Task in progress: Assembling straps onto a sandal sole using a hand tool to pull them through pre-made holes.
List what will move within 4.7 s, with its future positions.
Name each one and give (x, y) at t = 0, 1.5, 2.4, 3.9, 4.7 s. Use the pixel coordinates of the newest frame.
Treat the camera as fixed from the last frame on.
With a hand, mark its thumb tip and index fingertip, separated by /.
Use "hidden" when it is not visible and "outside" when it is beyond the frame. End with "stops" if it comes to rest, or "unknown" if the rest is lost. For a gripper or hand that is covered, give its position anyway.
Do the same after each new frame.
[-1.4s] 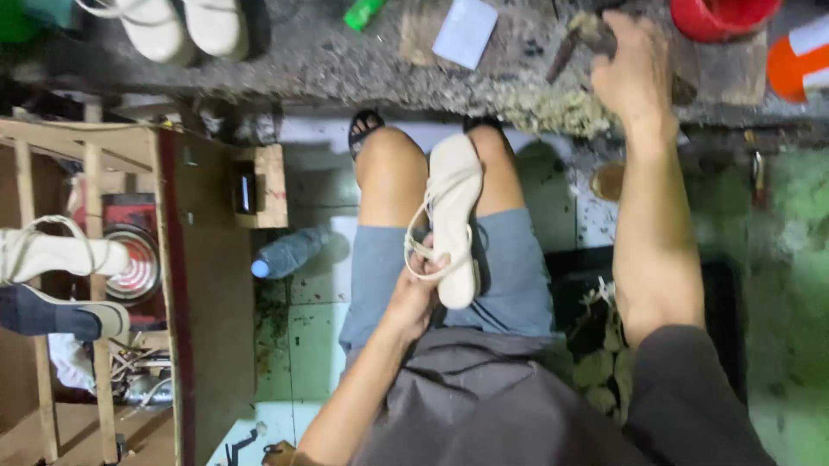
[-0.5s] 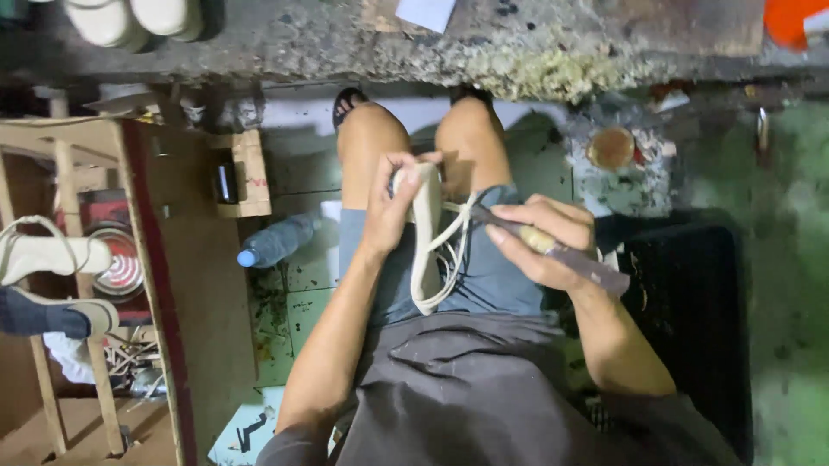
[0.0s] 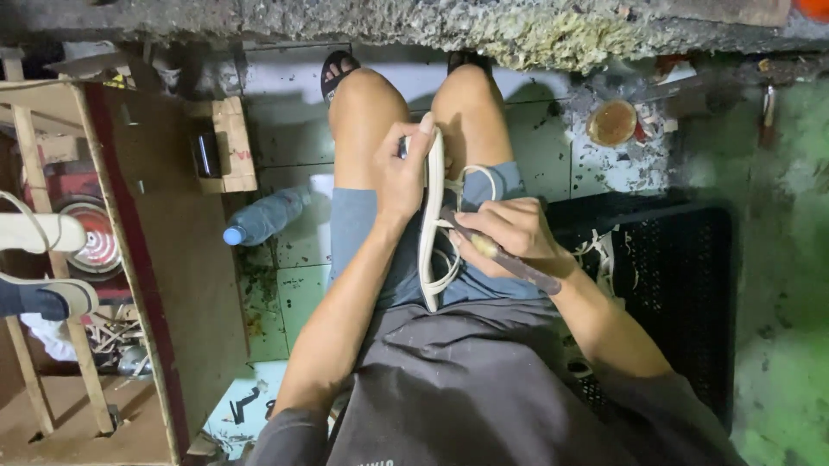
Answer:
cream strappy heeled sandal: (434, 220) (445, 221) (458, 204) (450, 207) (445, 184)
wooden-handled hammer: (492, 249) (517, 195) (589, 199) (561, 348) (524, 234)
left hand: (445, 123)/(444, 139) (442, 120)/(441, 145) (449, 96)/(479, 127) (457, 188)/(438, 181) (431, 212)/(425, 179)
right hand: (457, 230)/(454, 226) (463, 177)/(473, 173) (494, 176)/(502, 164) (489, 296)/(494, 291) (464, 230)/(465, 220)

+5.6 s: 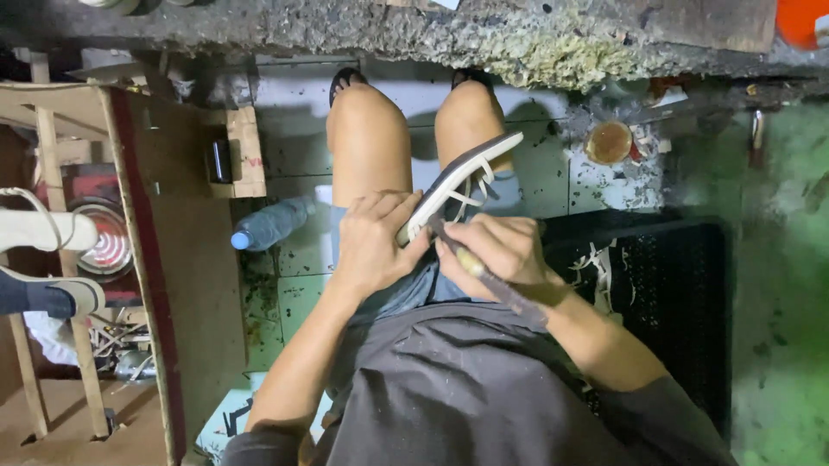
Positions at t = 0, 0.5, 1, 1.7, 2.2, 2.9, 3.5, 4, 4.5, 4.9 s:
cream strappy heeled sandal: (453, 181) (466, 172) (438, 182) (452, 186) (457, 179) (474, 166) (487, 255) (438, 278) (385, 263) (363, 237)
wooden-handled hammer: (482, 269) (472, 240) (546, 158) (671, 20) stops
left hand: (432, 227)/(424, 196) (425, 224)/(423, 194) (424, 196)/(415, 176) (472, 191)/(480, 163) (479, 172)/(480, 162) (478, 159)/(482, 150) (486, 252)/(456, 163) (421, 270)/(393, 188) (372, 267)/(356, 202) (376, 234)/(355, 197)

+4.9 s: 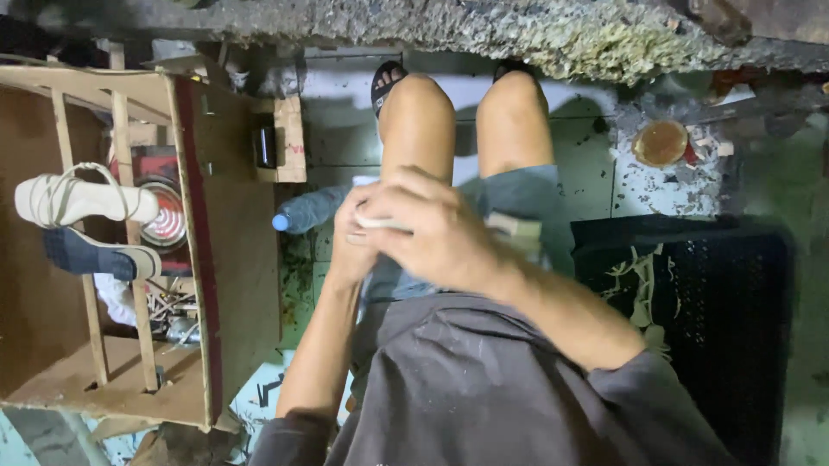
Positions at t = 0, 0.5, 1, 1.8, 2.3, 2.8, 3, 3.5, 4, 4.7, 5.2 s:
cream strappy heeled sandal: (389, 225) (444, 215) (434, 209) (441, 209) (453, 200) (463, 203) (463, 202) (456, 204) (473, 177) (484, 175) (484, 175)
wooden-handled hammer: (715, 18) (715, 18) (715, 18) (715, 18) (715, 18) (715, 18) (715, 18) (715, 18) outside outside outside
left hand: (403, 225)/(385, 189) (409, 222)/(409, 199) (401, 212)/(392, 202) (413, 220)/(413, 206) (423, 225)/(411, 191) (469, 212)/(437, 195) (470, 209)/(437, 200) (459, 212)/(436, 197) (461, 183)/(425, 165) (470, 178)/(440, 156) (467, 178)/(439, 158)
right hand: (362, 222)/(361, 213) (418, 218)/(415, 194) (443, 223)/(450, 179) (422, 220)/(423, 200) (471, 217)/(470, 189) (482, 210)/(474, 193) (482, 208)/(479, 190) (464, 205)/(473, 195) outside outside outside

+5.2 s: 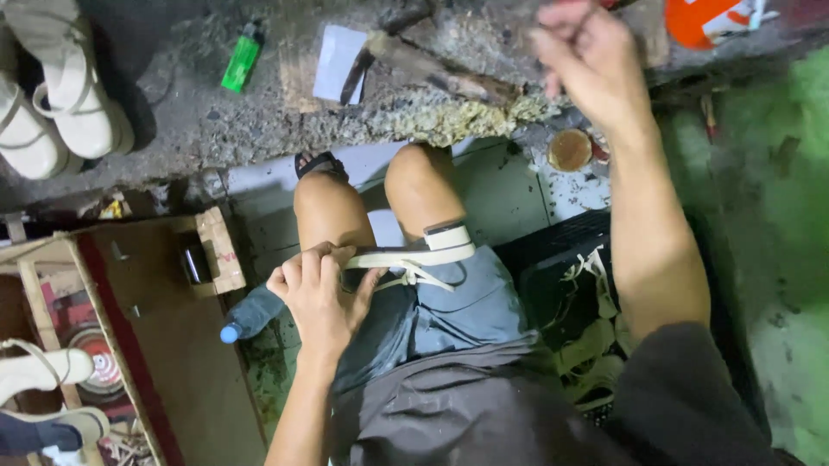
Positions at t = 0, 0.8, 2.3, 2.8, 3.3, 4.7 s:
cream strappy heeled sandal: (395, 258) (414, 255) (404, 261) (408, 254) (396, 254) (381, 262)
left hand: (380, 266)/(349, 253) (384, 259)/(373, 245) (327, 253)/(358, 267) (344, 252)/(341, 264) (346, 254)/(318, 251) (363, 275)/(317, 249)
right hand: (539, 39)/(534, 25) (610, 69)/(601, 80) unknown

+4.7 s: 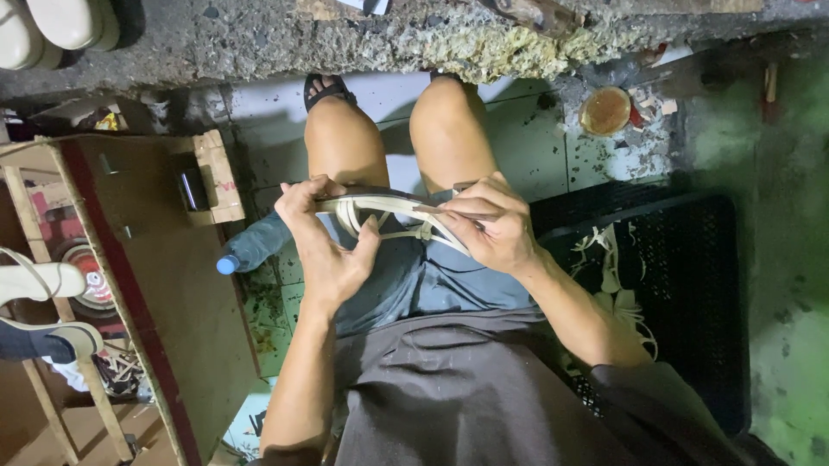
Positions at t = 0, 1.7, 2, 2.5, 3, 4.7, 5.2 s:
cream strappy heeled sandal: (395, 210) (407, 214) (390, 216) (296, 111) outside outside outside
thin flat metal tool: (447, 212) hidden hidden outside stops
cream strapped sandal upper: (39, 281) (39, 281) (39, 281) (39, 281) (39, 281) outside (395, 259)
left hand: (373, 221)/(326, 186) (375, 229)/(325, 197) (373, 225)/(315, 185) (349, 243)/(295, 207) (186, 193)/(237, 230) outside (298, 289)/(308, 304)
right hand: (442, 212)/(439, 212) (580, 41)/(575, 24) (450, 231)/(427, 203) (302, 191)/(315, 164) outside (467, 182)/(469, 177) unknown

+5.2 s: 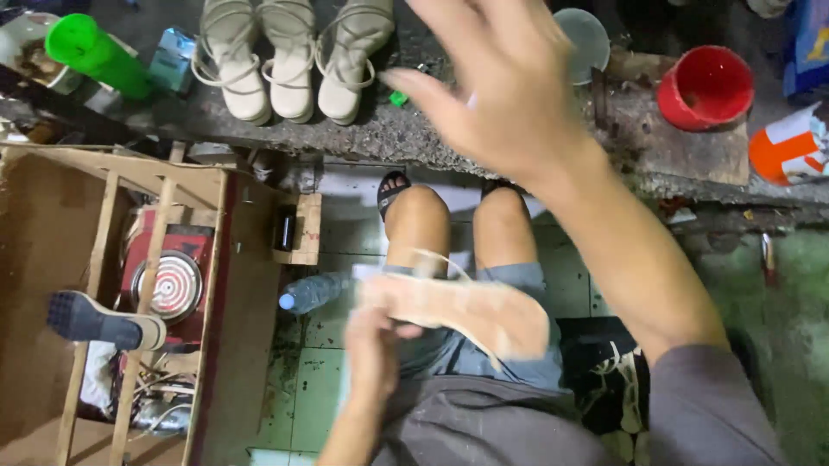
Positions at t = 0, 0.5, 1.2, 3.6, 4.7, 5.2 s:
cream strapped sandal upper: (453, 311) (457, 342) stops
cream strapped sandal upper: hidden hidden (163, 267) (54, 383) (85, 373) (85, 373)
black sole with cream heel: (104, 322) (104, 322) (104, 322) (104, 322) (351, 206) (400, 158)
black sole with cream heel: hidden hidden (88, 240) (121, 256) stops
left hand: (378, 309)/(382, 324) (369, 304)/(348, 282) (200, 279)/(162, 268) (77, 393)/(8, 418) (383, 291)/(339, 247) (390, 256)/(366, 230)

